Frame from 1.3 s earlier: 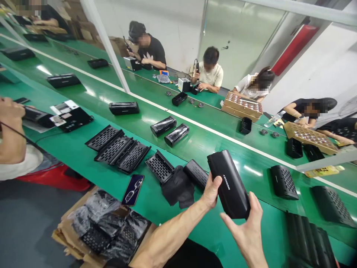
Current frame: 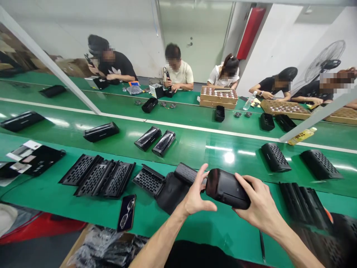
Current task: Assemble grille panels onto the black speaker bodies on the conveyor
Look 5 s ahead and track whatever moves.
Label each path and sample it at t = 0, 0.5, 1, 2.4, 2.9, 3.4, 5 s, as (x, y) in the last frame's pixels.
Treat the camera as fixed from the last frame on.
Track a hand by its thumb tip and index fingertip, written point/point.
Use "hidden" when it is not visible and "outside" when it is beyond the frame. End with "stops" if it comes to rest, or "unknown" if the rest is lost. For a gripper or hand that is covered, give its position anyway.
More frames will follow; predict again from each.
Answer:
black speaker body: (228, 188) (233, 193) (237, 193) (238, 145) (246, 150) (254, 154) (254, 154)
curved black grille panel: (226, 201) (233, 207) (236, 205) (239, 144) (247, 149) (256, 154) (256, 154)
stack of black grille panels: (324, 249) (324, 249) (324, 249) (324, 249) (324, 249) (324, 249) outside
left hand: (217, 206)/(208, 167) (211, 202)/(206, 174) (211, 196)/(206, 174) (217, 155)/(211, 149) (219, 179)/(214, 180) (218, 193)/(213, 193) (209, 202)/(206, 202)
right hand: (236, 201)/(234, 174) (251, 209)/(252, 182) (251, 209)/(251, 190) (242, 157)/(240, 160) unknown

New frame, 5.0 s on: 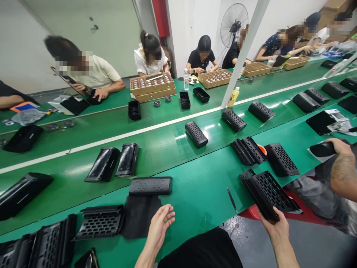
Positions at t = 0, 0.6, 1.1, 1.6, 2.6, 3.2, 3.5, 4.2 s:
stack of black grille panels: (266, 195) (205, 171) (202, 169) stops
curved black grille panel: (271, 192) (207, 164) (204, 162) (199, 174) (186, 208) (187, 212) (183, 220) (178, 227)
black mesh cloth sheet: hidden (142, 218) (142, 218) (139, 225) (187, 206) (189, 213) (185, 220) (182, 225)
left hand: (170, 206)/(170, 206) (164, 217)/(165, 218) (144, 229)/(143, 227) (134, 235)/(135, 239) (176, 209)/(175, 212) (170, 210)/(169, 211) (161, 219)/(160, 216) (149, 230)/(152, 219)
right hand: (272, 210)/(271, 206) (214, 174)/(215, 173) (213, 170)/(218, 168) unknown

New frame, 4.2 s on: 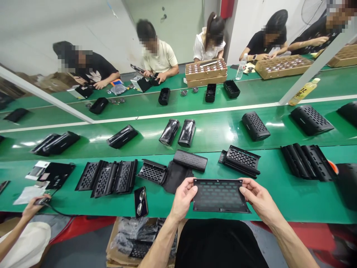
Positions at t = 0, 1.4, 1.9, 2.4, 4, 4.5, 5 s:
curved black grille panel: (220, 196) (217, 184) (214, 177) (212, 174) (212, 173) (184, 162) (174, 166)
black mesh cloth sheet: (220, 197) (217, 186) (215, 180) (213, 176) (213, 175) (186, 165) (177, 169)
black speaker body: (187, 132) (187, 132) (187, 132) (187, 132) (187, 132) (187, 132) (191, 119)
left hand: (196, 186)/(197, 181) (195, 181)/(196, 169) (194, 176)/(195, 165) (195, 173)/(195, 163) (191, 166)/(194, 162) (177, 169)/(182, 157) (160, 167)/(176, 156)
right hand: (241, 186)/(238, 181) (237, 179)/(236, 173) (235, 174)/(237, 169) (222, 187)/(219, 184) (231, 166)/(230, 170) (206, 142)/(209, 145) (200, 127)/(204, 128)

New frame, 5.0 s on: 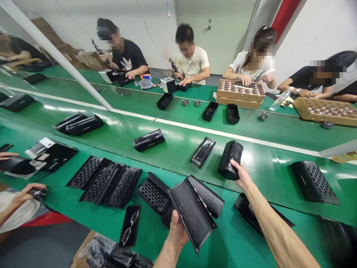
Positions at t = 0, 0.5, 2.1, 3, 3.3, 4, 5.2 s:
curved black grille panel: (192, 214) outside outside outside outside outside outside
black mesh cloth sheet: (192, 214) (220, 250) hidden hidden hidden hidden hidden
black speaker body: (230, 159) hidden outside outside outside outside outside
left hand: (175, 212)/(196, 196) (200, 242)/(228, 221) outside/(234, 234) (211, 234)/(218, 197) (228, 257)/(218, 191) outside/(220, 202) (236, 244)/(224, 206)

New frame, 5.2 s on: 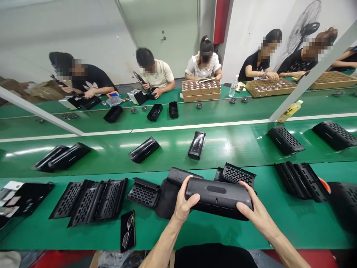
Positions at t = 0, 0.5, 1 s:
curved black grille panel: (218, 210) (236, 134) (240, 132)
black speaker body: (219, 197) (234, 136) (239, 134)
left hand: (196, 194)/(192, 176) (197, 169)/(198, 167) (202, 184)/(204, 187)
right hand: (238, 203)/(240, 182) (245, 142)/(242, 146) unknown

